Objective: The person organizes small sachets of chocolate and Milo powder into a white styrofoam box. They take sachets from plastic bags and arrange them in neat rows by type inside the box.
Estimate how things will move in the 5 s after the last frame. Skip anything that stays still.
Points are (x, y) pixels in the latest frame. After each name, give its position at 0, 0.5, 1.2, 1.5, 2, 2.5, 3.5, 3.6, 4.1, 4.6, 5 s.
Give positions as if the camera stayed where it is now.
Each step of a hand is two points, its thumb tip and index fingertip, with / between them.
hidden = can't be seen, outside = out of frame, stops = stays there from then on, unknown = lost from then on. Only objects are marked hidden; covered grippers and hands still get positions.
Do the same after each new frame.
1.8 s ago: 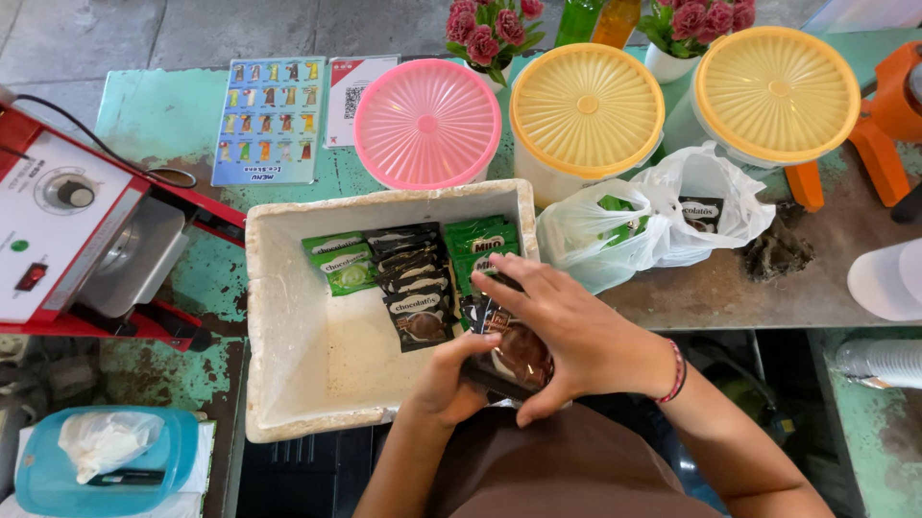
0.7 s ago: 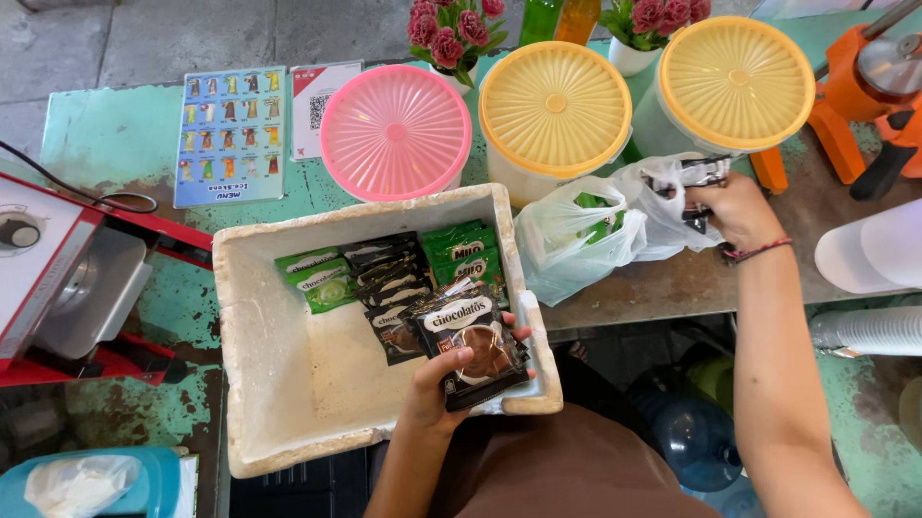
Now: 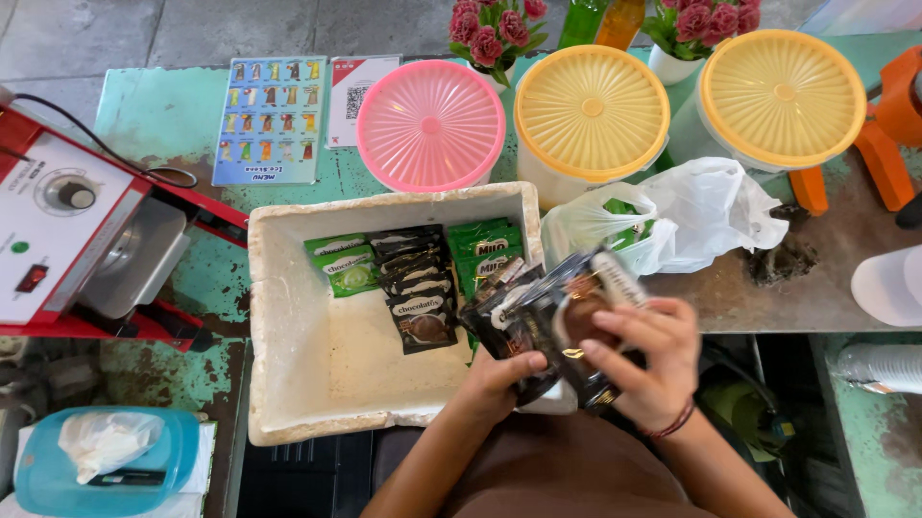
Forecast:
thick stack of black Chocolatos sachets: (507, 328) (491, 331) (519, 356) (505, 353) (460, 337) (432, 342) (437, 347) (436, 349) (433, 350) (441, 351) (428, 343)
small bunch of black Chocolatos sachets: (588, 319) (524, 331) (533, 362) (511, 359) (453, 344) (433, 350) (442, 357) (441, 357) (435, 359) (446, 363) (435, 370)
left hand: (530, 358)/(547, 316) (498, 356)/(523, 330) (554, 397)/(545, 334) (525, 397)/(510, 308) (463, 371)/(464, 278) (433, 362)/(446, 300) (439, 360)/(440, 344) (442, 362)/(424, 340) (416, 352)/(437, 305) (420, 359)/(447, 314) (400, 368)/(451, 357)
right hand: (583, 345)/(583, 337) (576, 312)/(578, 300) (552, 306)/(561, 286) (511, 379)/(522, 289) (455, 384)/(477, 260) (606, 272)/(647, 204) (539, 339)/(553, 266) stops

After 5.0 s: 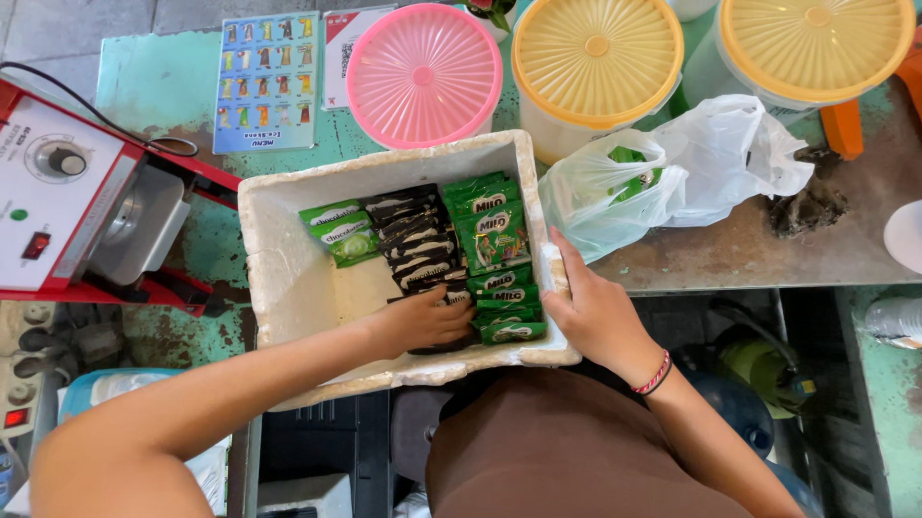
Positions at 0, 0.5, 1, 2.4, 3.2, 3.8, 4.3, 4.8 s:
left hand: (411, 335)/(461, 322) (422, 330)/(464, 313) (432, 327)/(473, 316) (400, 280)/(409, 275) (415, 277)/(434, 262) (435, 327)/(399, 318) (420, 343)/(404, 345) (432, 333)/(441, 322)

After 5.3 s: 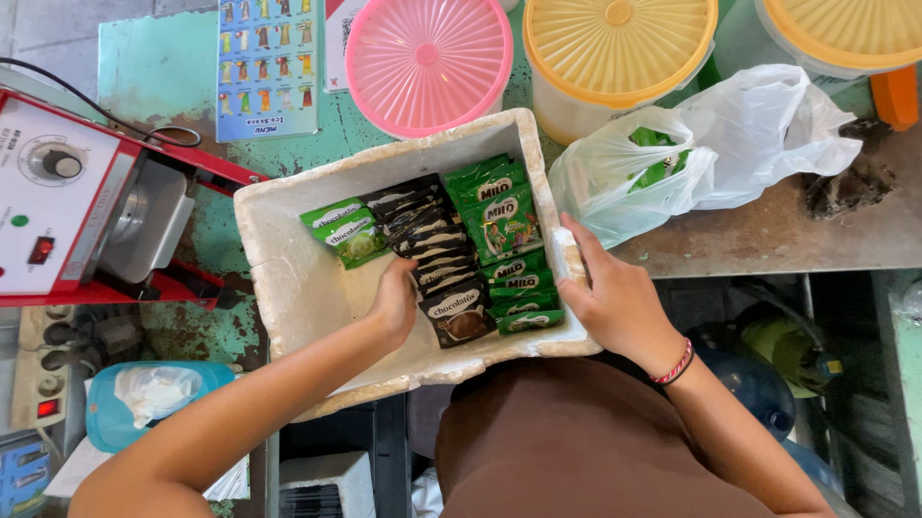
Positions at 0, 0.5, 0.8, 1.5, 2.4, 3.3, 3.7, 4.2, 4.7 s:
white styrofoam box: (411, 260) (412, 261) (411, 263) (413, 261) (414, 255) (399, 283) (414, 267) stops
bunch of green Chocolatos sachets: hidden hidden hidden hidden hidden (655, 167) (643, 155) (738, 168) (838, 158)
translucent plastic bag of green sachets: (630, 173) (630, 173) (630, 173) (630, 173) (630, 173) (627, 181) (624, 176) (633, 178) (648, 183)
left hand: (409, 257)/(437, 252) (371, 212)/(391, 225) (368, 201)/(397, 196) (371, 181)/(418, 193) (323, 311)/(272, 273) (319, 392)/(272, 411) (332, 374)/(280, 404) (332, 372)/(271, 398) (331, 382)/(267, 384)
right hand: (565, 283)/(570, 212) (566, 288)/(570, 217) (565, 290)/(567, 219) (565, 290)/(570, 219) (556, 274)/(569, 202) (679, 157)/(678, 144) (628, 165)/(640, 154) (769, 142)/(767, 110) (869, 114)/(835, 122)

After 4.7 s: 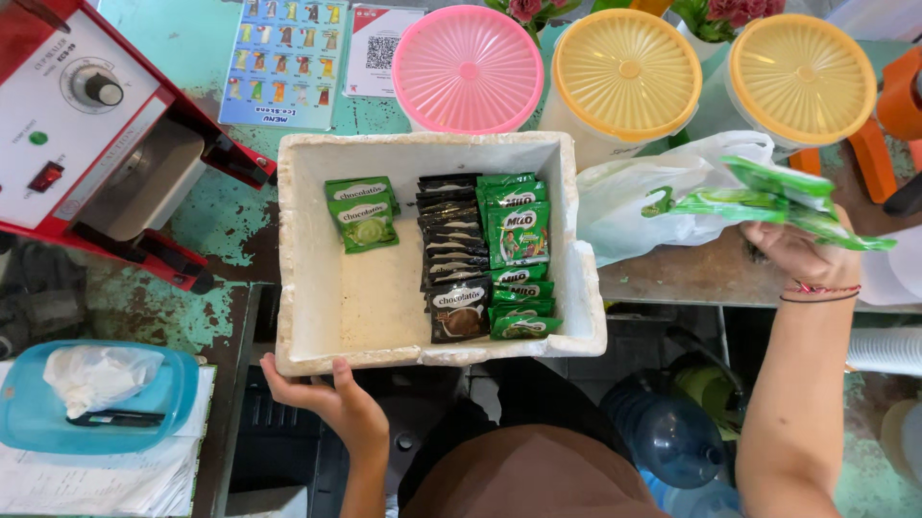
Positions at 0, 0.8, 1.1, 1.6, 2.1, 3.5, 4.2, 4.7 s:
bunch of green Chocolatos sachets: (778, 204) (478, 309) (476, 308) (457, 314) (430, 327) (423, 408) (356, 239) (336, 252)
left hand: (339, 357)/(265, 357) (365, 329)/(390, 294) (387, 343)/(373, 304) (399, 348)/(374, 333) (386, 342)/(386, 311) (420, 405)/(382, 356) (373, 375)/(316, 343) (373, 373)/(314, 339)
right hand: (799, 174)/(776, 177) (541, 296)/(539, 254) (544, 304)/(539, 256) (519, 311)/(510, 264) (470, 341)/(473, 295) (423, 415)/(400, 359) (365, 250)/(347, 218) (335, 251)/(317, 199)

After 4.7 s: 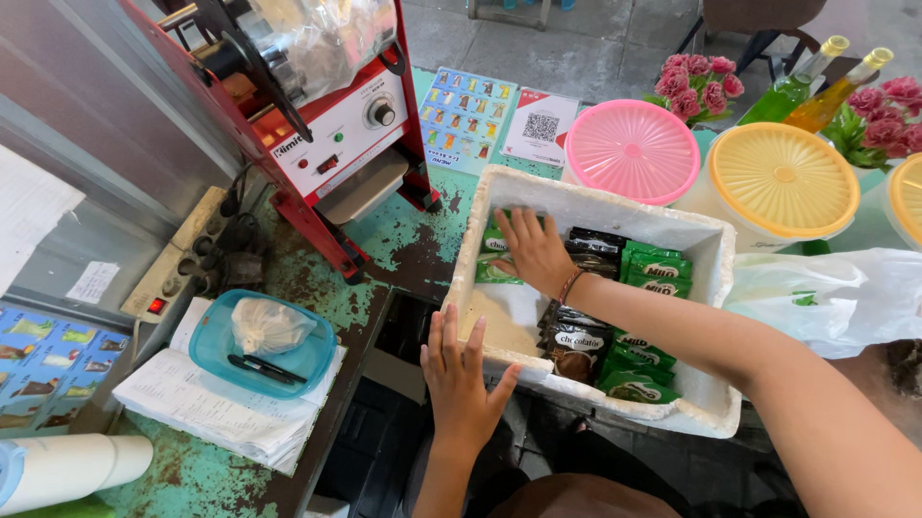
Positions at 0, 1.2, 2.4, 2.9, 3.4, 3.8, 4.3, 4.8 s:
bunch of green Chocolatos sachets: hidden hidden (778, 330) (885, 326) (627, 354) (578, 361) (590, 387) (557, 390)
bunch of green Chocolatos sachets: hidden hidden hidden (803, 319) (803, 319) (803, 319) (776, 321) (870, 333)
left hand: (518, 364)/(481, 317) (523, 359)/(487, 318) (524, 354)/(488, 315) (519, 360)/(484, 317) (666, 387)/(605, 295) (564, 340)/(578, 302) (595, 393)/(610, 351) (557, 389)/(567, 347)
right hand: (498, 259)/(505, 212) (705, 219)/(713, 218) (771, 312)/(778, 304) (901, 311)/(915, 320) (669, 354)/(631, 361) (819, 308)/(821, 304) (761, 315)/(768, 317) (886, 353)/(898, 345)

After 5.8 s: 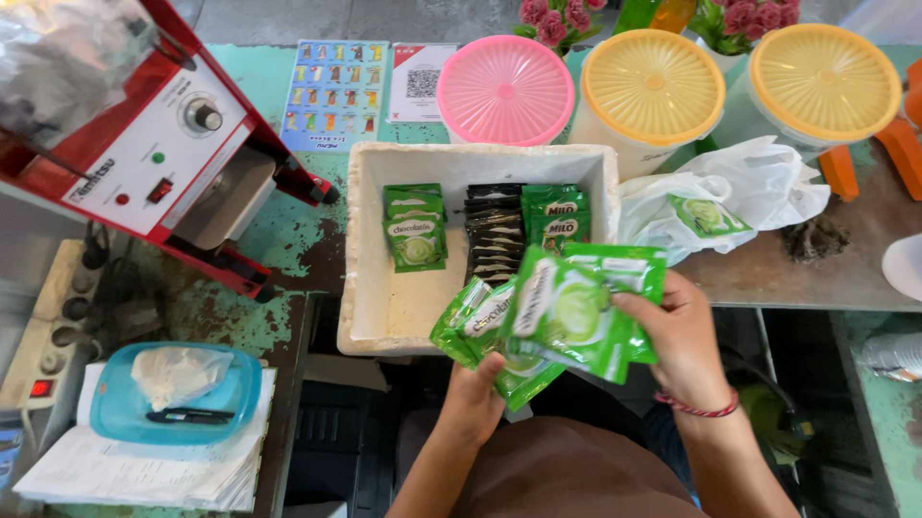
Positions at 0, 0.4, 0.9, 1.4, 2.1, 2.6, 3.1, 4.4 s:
bunch of green Chocolatos sachets: (493, 342) (470, 349) (466, 359) (481, 358) (494, 388) (428, 365) (412, 354) (440, 373)
bunch of green Chocolatos sachets: (588, 307) (639, 273) (537, 356) (537, 350) (570, 315) (618, 300) (526, 326) (532, 332)
left hand: (505, 347)/(508, 311) (495, 356)/(486, 319) (499, 382)/(497, 326) (507, 392)/(512, 339) (460, 346)/(510, 344) (462, 368)/(462, 341) (462, 352)/(452, 333) (466, 386)/(442, 375)
right hand: (617, 301)/(615, 280) (658, 280)/(680, 262) (582, 346)/(552, 353) (546, 344)/(532, 283) (602, 334)/(614, 333) (629, 285)/(622, 270) (554, 313)/(543, 301) (559, 314)/(535, 296)

